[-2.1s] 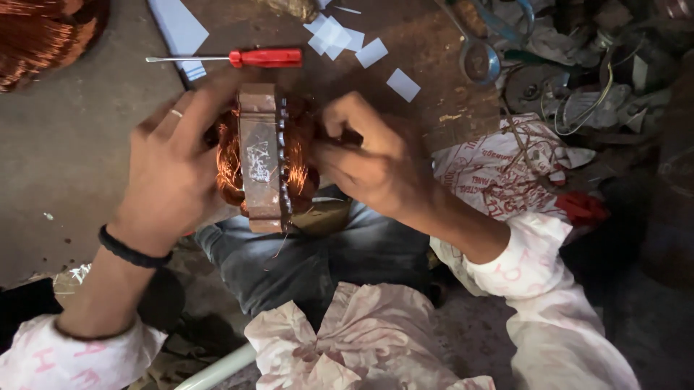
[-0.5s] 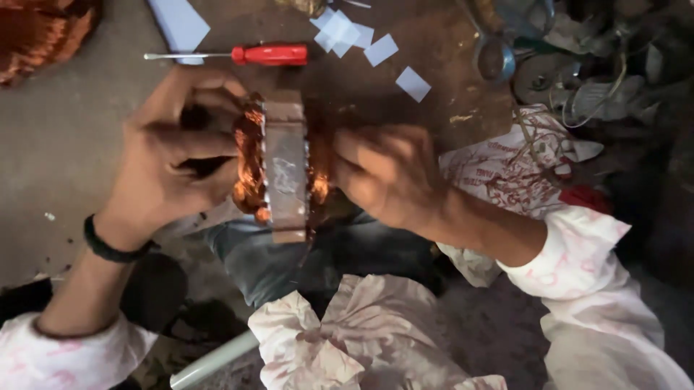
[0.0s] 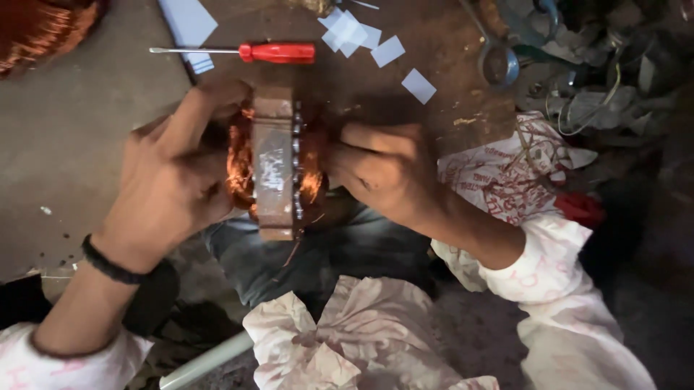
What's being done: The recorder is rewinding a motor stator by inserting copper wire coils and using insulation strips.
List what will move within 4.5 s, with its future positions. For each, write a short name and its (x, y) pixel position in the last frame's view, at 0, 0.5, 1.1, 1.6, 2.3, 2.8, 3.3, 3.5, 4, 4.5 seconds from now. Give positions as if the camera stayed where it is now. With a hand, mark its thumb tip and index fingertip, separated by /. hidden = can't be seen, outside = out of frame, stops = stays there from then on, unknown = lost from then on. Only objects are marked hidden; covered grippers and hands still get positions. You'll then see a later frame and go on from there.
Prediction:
motor stator with copper windings: (275, 163) (272, 157) (277, 138) (264, 136) (284, 139) (284, 132) (275, 131) (276, 131) stops
left hand: (231, 183)/(231, 163) (237, 166)/(239, 152) (298, 202)/(248, 179) (240, 178)/(219, 146) (234, 168)/(228, 139) (241, 185)/(215, 164) (267, 183)/(249, 129) (269, 188)/(248, 135) (272, 191)/(251, 129) (260, 183)/(247, 132)
right hand: (335, 159)/(326, 154) (339, 172)/(336, 157) (350, 162)/(343, 147) (360, 164)/(367, 107) (310, 156)/(318, 69) (426, 296)/(433, 288) outside (370, 206)/(376, 195) (330, 152)/(332, 152) (325, 152)/(332, 155)

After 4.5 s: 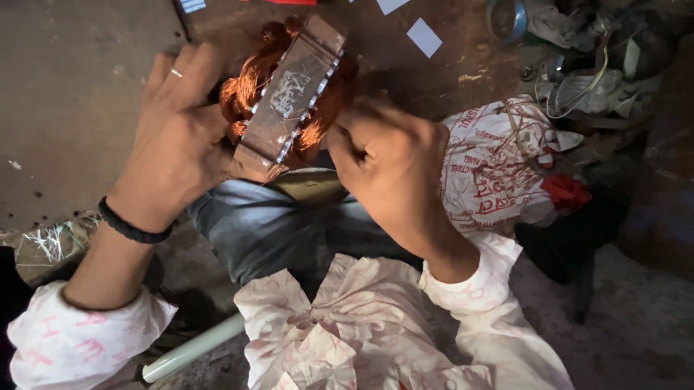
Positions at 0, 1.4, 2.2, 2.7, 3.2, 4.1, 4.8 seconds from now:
motor stator with copper windings: (288, 97) (307, 93) (320, 89) (319, 82) (304, 92) (269, 53) (283, 50)
left hand: (262, 155)/(251, 98) (307, 117)/(233, 12) (317, 102)/(300, 29) (315, 101)/(295, 35) (309, 143)/(246, 22) outside (325, 21)/outside
right hand: (335, 123)/(342, 125) (347, 128)/(341, 119) (351, 123)/(351, 120) (362, 133)/(351, 123) (379, 175)/(368, 160) (307, 117)/(281, 90) (351, 113)/(317, 108)

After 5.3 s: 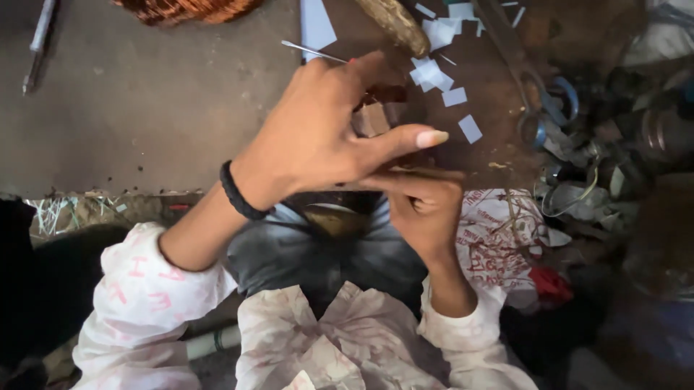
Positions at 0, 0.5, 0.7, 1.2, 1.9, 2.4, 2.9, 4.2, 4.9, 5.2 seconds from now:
motor stator with copper windings: (374, 125) (356, 139) (350, 137) (330, 107) (335, 117) (361, 119) (366, 106) (331, 149) (352, 126) (354, 122)
flat wooden stick: (393, 23) (393, 23) (393, 23) (393, 23) (393, 23) (393, 23) (393, 23) (393, 23) (434, 199) (523, 281)
left hand: (431, 148)/(395, 83) (388, 156)/(390, 115) (389, 130)/(365, 54) (354, 47)/(347, 43) (353, 58)/(346, 67) (398, 104)/(368, 69) (324, 148)/(275, 84) (361, 142)/(350, 61) (403, 162)/(360, 70) (402, 155)/(356, 59)
right hand: (392, 178)/(377, 172) (378, 229)/(373, 211) (381, 202)/(378, 191) (354, 153)/(341, 144) (358, 165)/(337, 154) (459, 137)/(457, 80) (365, 173)/(378, 155) (373, 128)/(376, 70) (426, 244)/(465, 199) (450, 298)/(477, 266)

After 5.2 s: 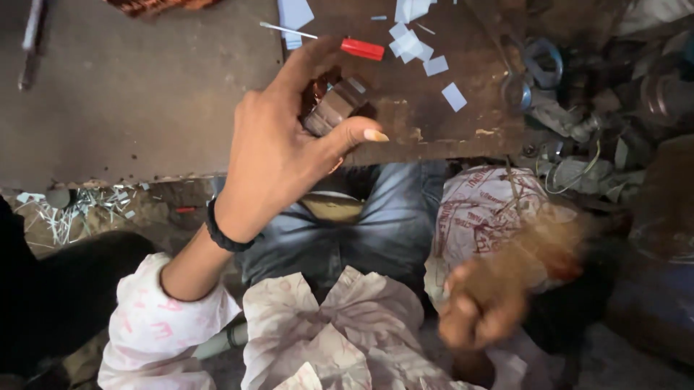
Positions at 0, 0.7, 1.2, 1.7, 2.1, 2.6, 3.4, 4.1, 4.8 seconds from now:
motor stator with copper windings: (334, 108) (328, 104) (334, 92) (346, 94) (356, 95) (326, 123) (321, 112) (327, 114) (338, 105)
flat wooden stick: (520, 260) (491, 275) (467, 242) (401, 204) (382, 197) (359, 284) (353, 196) (361, 199) (356, 202)
left hand: (385, 138)/(331, 42) (382, 115)/(326, 48) (388, 105)/(333, 42) (397, 100)/(336, 45) (387, 128)/(316, 14) (358, 127)/(308, 41) (371, 103)/(312, 26) (383, 103)/(318, 30) (396, 95)/(322, 33)
right hand: (450, 283)/(474, 248) (390, 250)/(406, 215) (399, 267)/(422, 231) (381, 247)/(403, 215) (378, 254)/(393, 212) (367, 222)/(376, 217) (358, 252)/(372, 210) (366, 248)/(376, 212) (360, 248)/(381, 206)

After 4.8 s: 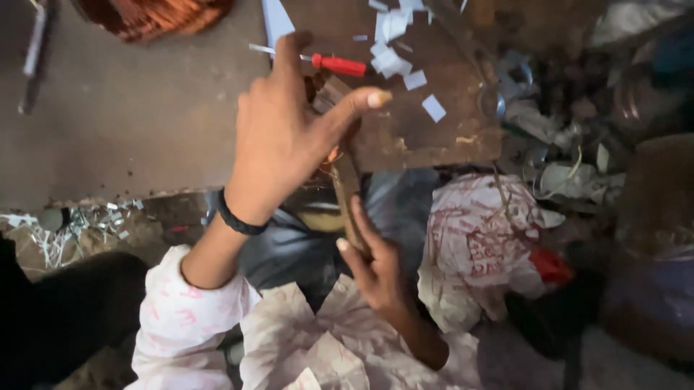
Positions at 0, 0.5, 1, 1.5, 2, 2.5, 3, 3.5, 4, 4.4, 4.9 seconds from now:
motor stator with copper windings: (329, 108) (327, 112) (329, 114) (331, 114) (340, 101) (347, 93) (336, 106) (337, 108) (328, 117) (324, 116) (312, 111)
flat wooden stick: (349, 200) (437, 225) (524, 316) (393, 189) (353, 196) (395, 196) (378, 198) (359, 193) (393, 200) (396, 196) (359, 210)
left hand: (382, 98)/(312, 44) (372, 113)/(306, 38) (372, 95)/(300, 32) (376, 91)/(300, 26) (397, 93)/(320, 25) (385, 133)/(343, 40) (379, 96)/(326, 43) (384, 84)/(322, 38) (369, 135)/(329, 92) (337, 124)/(269, 28) (334, 100)/(306, 46)
right hand: (356, 248)/(374, 207) (406, 273)/(424, 234) (380, 246)/(385, 217) (376, 239)/(401, 202) (361, 248)/(368, 208) (389, 243)/(403, 203) (385, 261)/(392, 232) (378, 241)/(393, 207) (384, 247)/(401, 207) (391, 239)/(406, 199) (367, 264)/(370, 235)

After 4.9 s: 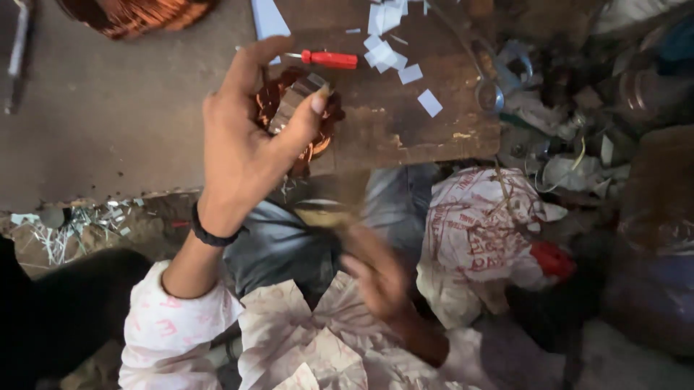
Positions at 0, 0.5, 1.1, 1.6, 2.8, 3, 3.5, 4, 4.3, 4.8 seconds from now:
motor stator with copper windings: (298, 114) (295, 117) (293, 113) (307, 130) (296, 118) (293, 117) (298, 120) (297, 115) (305, 131) (307, 130)
flat wooden stick: (352, 211) (377, 193) (383, 194) (385, 191) (341, 193) (411, 205) (337, 194) (365, 202) (405, 228) (361, 190)
left hand: (320, 103)/(289, 49) (318, 97)/(280, 48) (311, 94)/(277, 53) (325, 188)/(273, 57) (316, 91)/(262, 45) (314, 87)/(262, 41) (319, 72)/(268, 28) (313, 125)/(268, 48) (330, 109)/(288, 56) (335, 98)/(282, 50)
right hand: (362, 265)/(364, 237) (364, 254)/(375, 215) (370, 254)/(378, 215) (386, 238)/(395, 199) (352, 243)/(358, 205) (375, 256)/(383, 224) (362, 252)/(363, 213) (381, 259)/(385, 222) (390, 289)/(396, 270) (345, 250)/(348, 213)

